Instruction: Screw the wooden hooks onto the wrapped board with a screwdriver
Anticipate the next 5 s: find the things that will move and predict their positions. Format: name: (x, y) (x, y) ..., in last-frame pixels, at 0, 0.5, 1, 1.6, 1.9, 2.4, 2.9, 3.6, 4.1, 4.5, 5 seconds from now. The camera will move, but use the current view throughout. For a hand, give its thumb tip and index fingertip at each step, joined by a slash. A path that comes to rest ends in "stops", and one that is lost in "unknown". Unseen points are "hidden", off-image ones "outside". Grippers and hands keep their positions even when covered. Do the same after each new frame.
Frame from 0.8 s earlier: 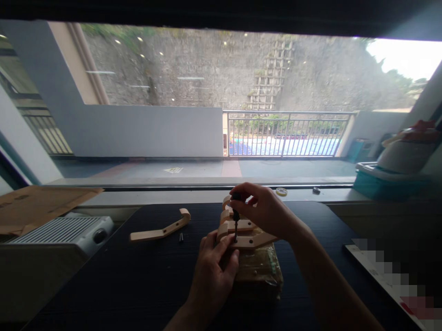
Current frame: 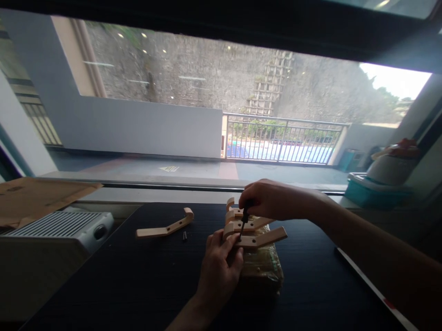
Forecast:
right hand: (250, 210)/(241, 215) (240, 211)/(237, 213) (243, 212)/(240, 212) (238, 208)/(239, 210) (239, 208)/(237, 207) (245, 207)/(238, 206) (238, 207)/(237, 208) (242, 204)/(239, 207) (247, 207)/(240, 205) (247, 204)/(241, 203) (243, 207)/(242, 206)

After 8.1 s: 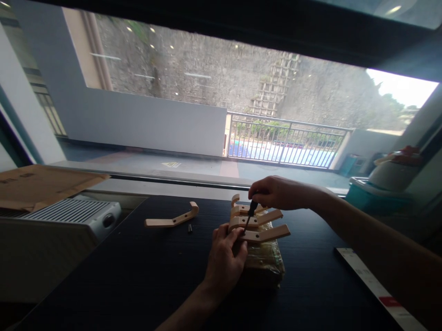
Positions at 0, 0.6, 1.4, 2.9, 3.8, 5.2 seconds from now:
left hand: (243, 243)/(246, 230) (244, 243)/(245, 229) (243, 242)/(245, 228) (245, 244)/(245, 229) (242, 244)/(244, 230) (249, 234)/(246, 229)
right hand: (253, 199)/(250, 204) (256, 201)/(254, 206) (257, 210)/(254, 212) (256, 209)/(255, 210) (252, 212)/(251, 214) (250, 194)/(251, 200)

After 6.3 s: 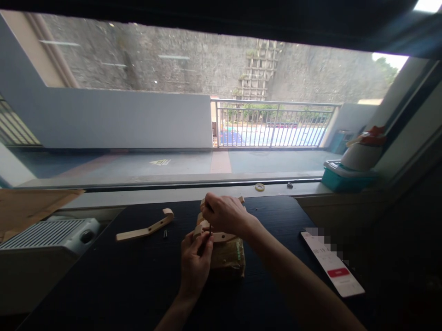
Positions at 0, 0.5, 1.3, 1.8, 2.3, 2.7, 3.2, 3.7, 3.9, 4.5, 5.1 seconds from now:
black-handled screwdriver: (210, 222) (213, 215) (256, 248) (256, 248) (256, 248) (256, 248) (256, 248) (256, 248) (256, 248) (276, 223) (222, 227)
right hand: (205, 207)/(208, 208) (214, 201)/(218, 206) (279, 250)/(273, 247) (317, 237)/(304, 230) (352, 280)/(344, 270) (365, 307)/(361, 303) (354, 296)/(350, 294) (269, 261)/(271, 244) (261, 256)/(267, 245) (284, 236)/(278, 230) (223, 218)/(223, 220)

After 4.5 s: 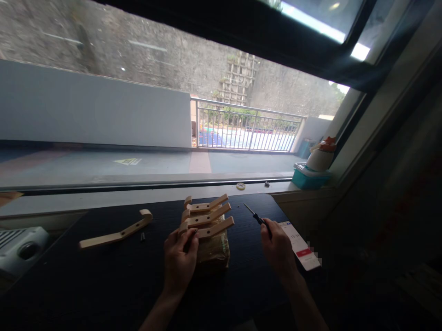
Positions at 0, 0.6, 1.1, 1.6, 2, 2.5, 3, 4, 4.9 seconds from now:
black-handled screwdriver: (256, 216) (208, 222) (203, 221) (200, 220) (199, 219) stops
right hand: (264, 226)/(258, 222) (210, 212)/(210, 215) (202, 209)/(203, 212) (199, 208)/(200, 212) (194, 207)/(197, 210) (190, 202)/(192, 204) (191, 215)/(193, 212) (186, 210)/(189, 212) (189, 213)/(194, 212)

